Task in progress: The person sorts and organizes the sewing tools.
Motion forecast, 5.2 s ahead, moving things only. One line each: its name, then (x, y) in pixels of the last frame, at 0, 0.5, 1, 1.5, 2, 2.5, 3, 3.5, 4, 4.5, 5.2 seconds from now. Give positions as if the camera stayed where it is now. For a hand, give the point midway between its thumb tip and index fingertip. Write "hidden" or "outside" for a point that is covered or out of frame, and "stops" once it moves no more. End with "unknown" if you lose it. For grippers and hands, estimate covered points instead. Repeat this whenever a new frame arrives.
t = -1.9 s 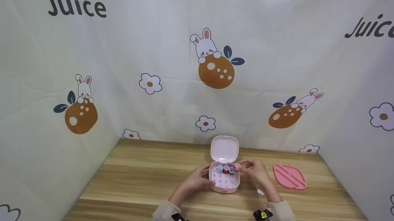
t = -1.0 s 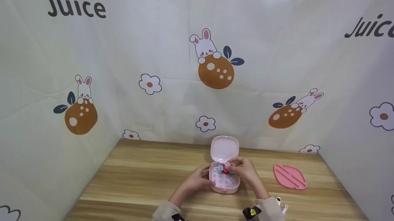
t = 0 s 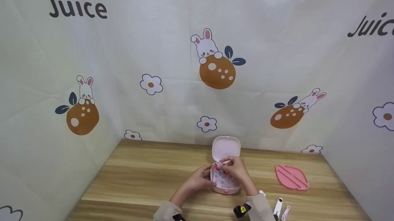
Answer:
right hand: (217, 168) (216, 168) (215, 168) (214, 169) (214, 170) (214, 170) (215, 169) (219, 168) (225, 170) (235, 171) (259, 173)

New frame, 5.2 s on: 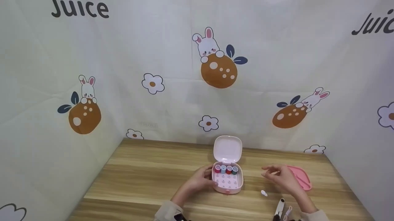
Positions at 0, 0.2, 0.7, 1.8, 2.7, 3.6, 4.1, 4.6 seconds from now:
right hand: (260, 173) (267, 173) (279, 175) (293, 178) (293, 179) unknown

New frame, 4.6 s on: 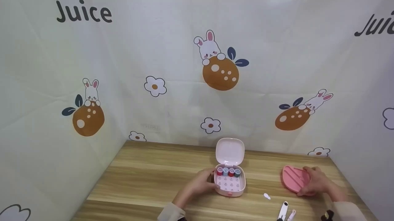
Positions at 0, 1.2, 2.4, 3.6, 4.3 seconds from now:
pink divided tray: hidden (278, 180) (253, 180) (234, 177) (228, 176)

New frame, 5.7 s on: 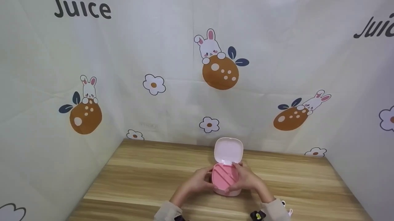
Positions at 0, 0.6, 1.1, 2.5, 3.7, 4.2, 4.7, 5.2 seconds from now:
right hand: (227, 178) (228, 178) (235, 178) (270, 192) (284, 215) (286, 219) stops

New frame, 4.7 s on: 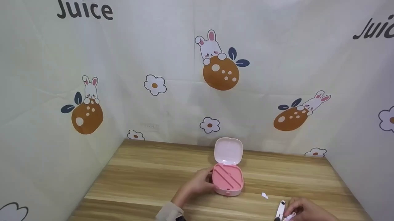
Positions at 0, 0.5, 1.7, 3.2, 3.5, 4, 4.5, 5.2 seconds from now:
slim pale pink sewing tool: (289, 217) (290, 216) (287, 204) (268, 189) (264, 186) (257, 184) (252, 183) (243, 179)
right hand: outside (287, 220) (283, 209) (264, 191) (260, 188) (256, 183) (252, 183) (245, 180)

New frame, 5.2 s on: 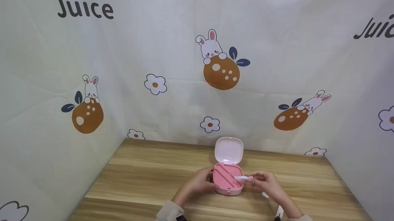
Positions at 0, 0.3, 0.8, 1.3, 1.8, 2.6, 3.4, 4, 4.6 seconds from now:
slim pale pink sewing tool: (243, 179) (240, 177) (234, 177) (229, 177) (228, 179) (226, 177) (222, 178) stops
right hand: (245, 180) (241, 179) (235, 180) (232, 180) (229, 180) (230, 178) (227, 184) (227, 185) (231, 183)

